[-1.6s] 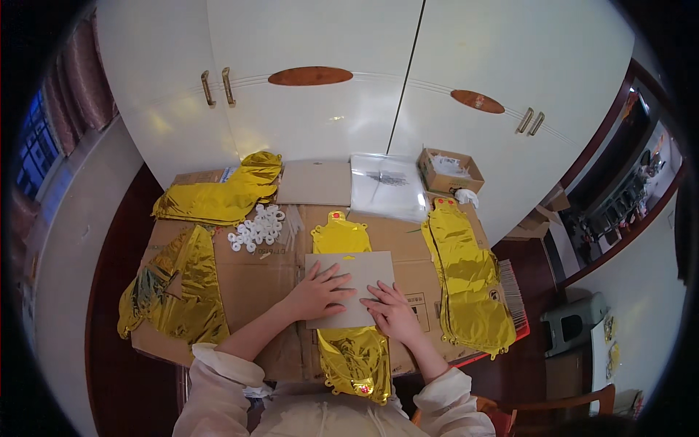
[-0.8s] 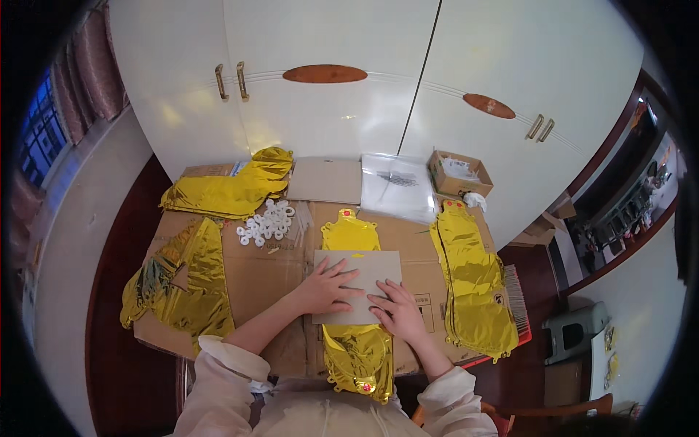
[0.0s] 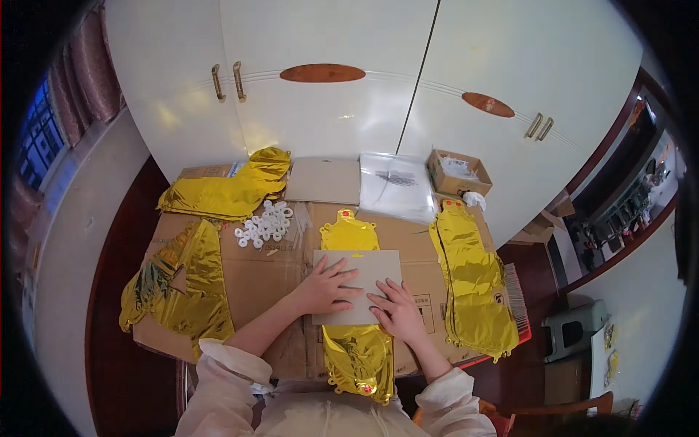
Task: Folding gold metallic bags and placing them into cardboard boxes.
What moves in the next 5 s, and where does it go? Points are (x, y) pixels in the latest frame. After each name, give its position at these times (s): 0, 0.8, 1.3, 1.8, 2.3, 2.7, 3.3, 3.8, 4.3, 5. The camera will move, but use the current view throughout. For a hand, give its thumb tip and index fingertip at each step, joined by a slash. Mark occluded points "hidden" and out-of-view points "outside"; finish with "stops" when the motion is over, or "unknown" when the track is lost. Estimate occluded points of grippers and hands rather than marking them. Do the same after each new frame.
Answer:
gold foil bag: (356, 327) (357, 327) (357, 327) (355, 327) (354, 327) (353, 327) (351, 328) (358, 326) (353, 302) (355, 271)
left hand: (350, 308)/(360, 292) (349, 313)/(359, 292) (350, 313)/(360, 292) (350, 313)/(360, 292) (350, 312)/(359, 291) (350, 311)/(359, 290) (351, 312)/(361, 291) (351, 311)/(358, 290) (345, 306)/(355, 287) (337, 291)/(350, 277)
right hand: (373, 310)/(369, 296) (395, 392)/(378, 358) (388, 344)/(388, 327) (370, 336)/(368, 328) (375, 336)/(370, 324) (368, 338)/(363, 323) (346, 364)/(327, 355) (396, 396)/(371, 372) (385, 313)/(380, 299) (372, 271)/(377, 267)

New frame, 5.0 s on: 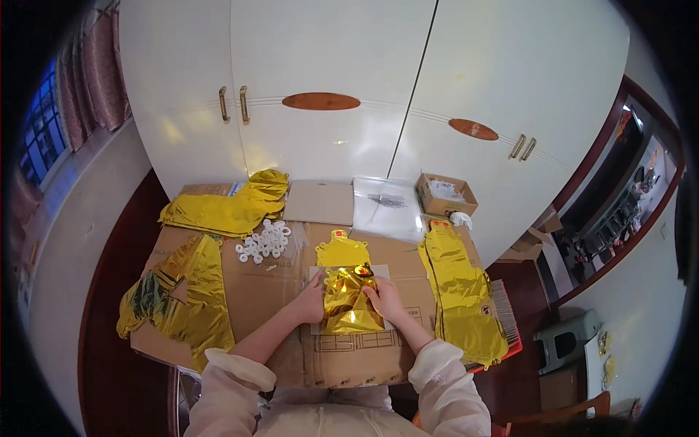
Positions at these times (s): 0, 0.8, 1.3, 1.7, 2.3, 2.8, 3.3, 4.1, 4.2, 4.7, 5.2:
left hand: (331, 306)/(343, 293) (367, 362)/(373, 331) (365, 362)/(372, 328) (365, 363)/(370, 326) (365, 366)/(369, 325) (365, 366)/(369, 326) (365, 370)/(364, 335) (367, 369)/(366, 332) (368, 368)/(368, 331) stops
right hand: (364, 287)/(369, 283) (361, 286)/(362, 277) (361, 290)/(371, 267) (372, 328)/(374, 284) (368, 285)/(367, 266) (369, 270)/(367, 260) (343, 327)/(334, 320) (329, 323)/(319, 316) (328, 325)/(318, 313) (323, 324)/(296, 291) (385, 265)/(398, 245)

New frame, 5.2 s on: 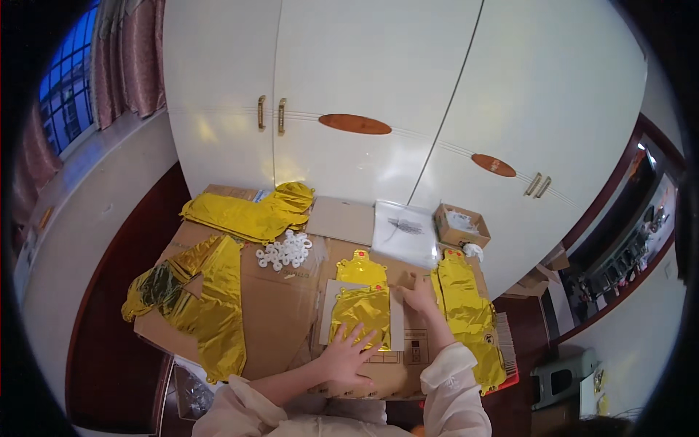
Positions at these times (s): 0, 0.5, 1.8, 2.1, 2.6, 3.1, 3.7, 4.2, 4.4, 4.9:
gold foil bag: (360, 304) (364, 314) (362, 315) (362, 317) (364, 324) stops
grey cardboard sheet: (363, 316) (365, 328) (447, 314) stops
left hand: (370, 382)/(378, 344) (372, 398)/(381, 360) (375, 396)/(381, 358) (373, 399)/(379, 362) (370, 410)/(379, 373) stops
right hand: (399, 287)/(412, 270) (396, 310)/(395, 309) (400, 334)/(389, 322) (401, 344)/(388, 333) (395, 364)/(388, 352) (399, 364)/(391, 350) (401, 369)/(390, 356) (400, 361)/(392, 348) (395, 353)/(386, 341) (396, 347)/(391, 336)

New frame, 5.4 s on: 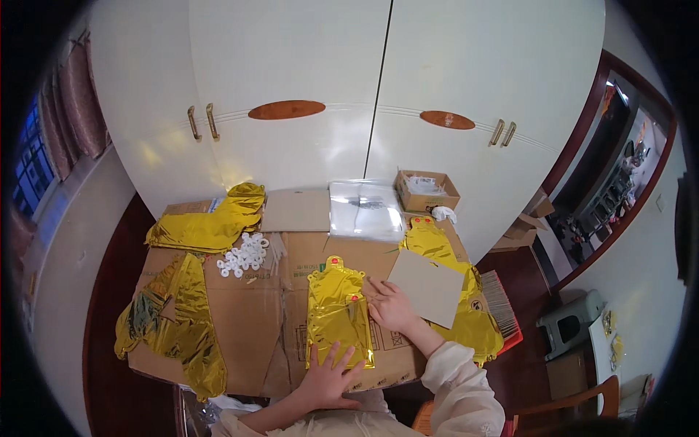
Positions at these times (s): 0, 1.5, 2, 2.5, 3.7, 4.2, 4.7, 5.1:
left hand: (360, 405)/(361, 363) (364, 399)/(361, 359) (355, 380)/(351, 348) (361, 388)/(357, 348) (357, 388)/(352, 348) stops
right hand: (370, 306)/(367, 293) (381, 318)/(380, 304) (362, 341)/(358, 326) (373, 321)/(372, 301) (390, 355)/(370, 347) (393, 358)/(372, 355) (394, 363)/(373, 359) (379, 351)/(366, 342)

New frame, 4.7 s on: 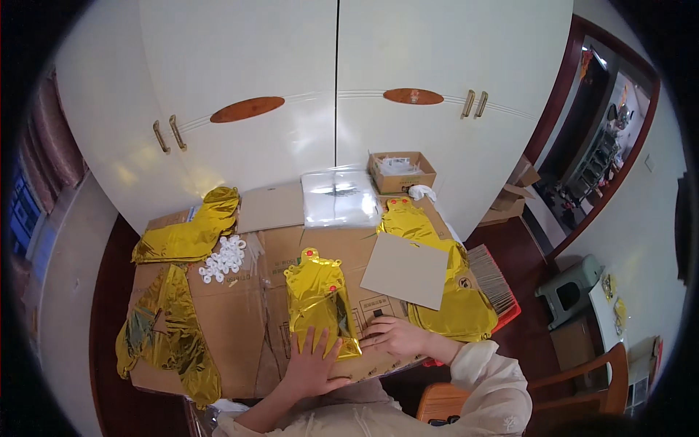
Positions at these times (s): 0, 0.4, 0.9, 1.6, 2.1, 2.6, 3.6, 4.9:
right hand: (384, 351)/(363, 349) (367, 340)/(354, 333) (366, 329)/(356, 322) (355, 322)/(352, 313) (352, 309)/(351, 299) (350, 315)/(347, 304) (348, 292)/(340, 280) (346, 319)/(339, 296)

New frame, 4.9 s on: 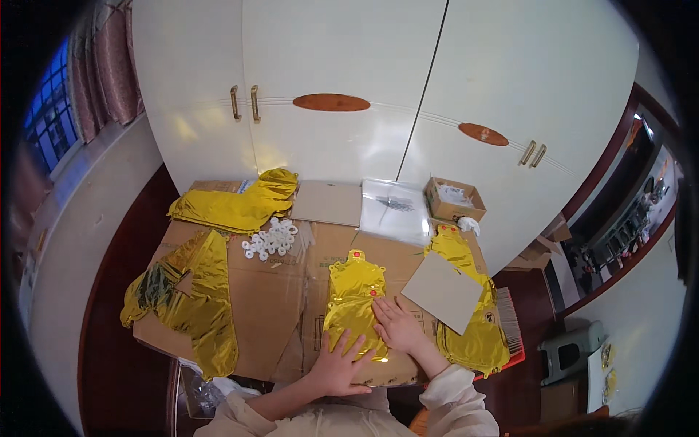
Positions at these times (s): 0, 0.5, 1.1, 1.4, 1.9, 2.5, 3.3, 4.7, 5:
grey cardboard sheet: (442, 292) (442, 292) (442, 292) (442, 292) (442, 292) (442, 292) (442, 292) (364, 343) (351, 354)
left hand: (370, 390)/(373, 351) (370, 388)/(369, 348) (370, 389)/(365, 346) (370, 388)/(366, 345) (368, 375)/(361, 337) (336, 327)/(336, 297) (334, 313)/(330, 273) (322, 353)/(317, 323) (316, 357)/(313, 329)
right hand: (376, 326)/(375, 303) (371, 341)/(367, 319) (373, 343)/(373, 322) (374, 330)/(375, 309) (371, 334)/(380, 305) (370, 334)/(379, 305) (370, 334)/(379, 305) (389, 373)/(377, 356) (364, 396)/(350, 380)

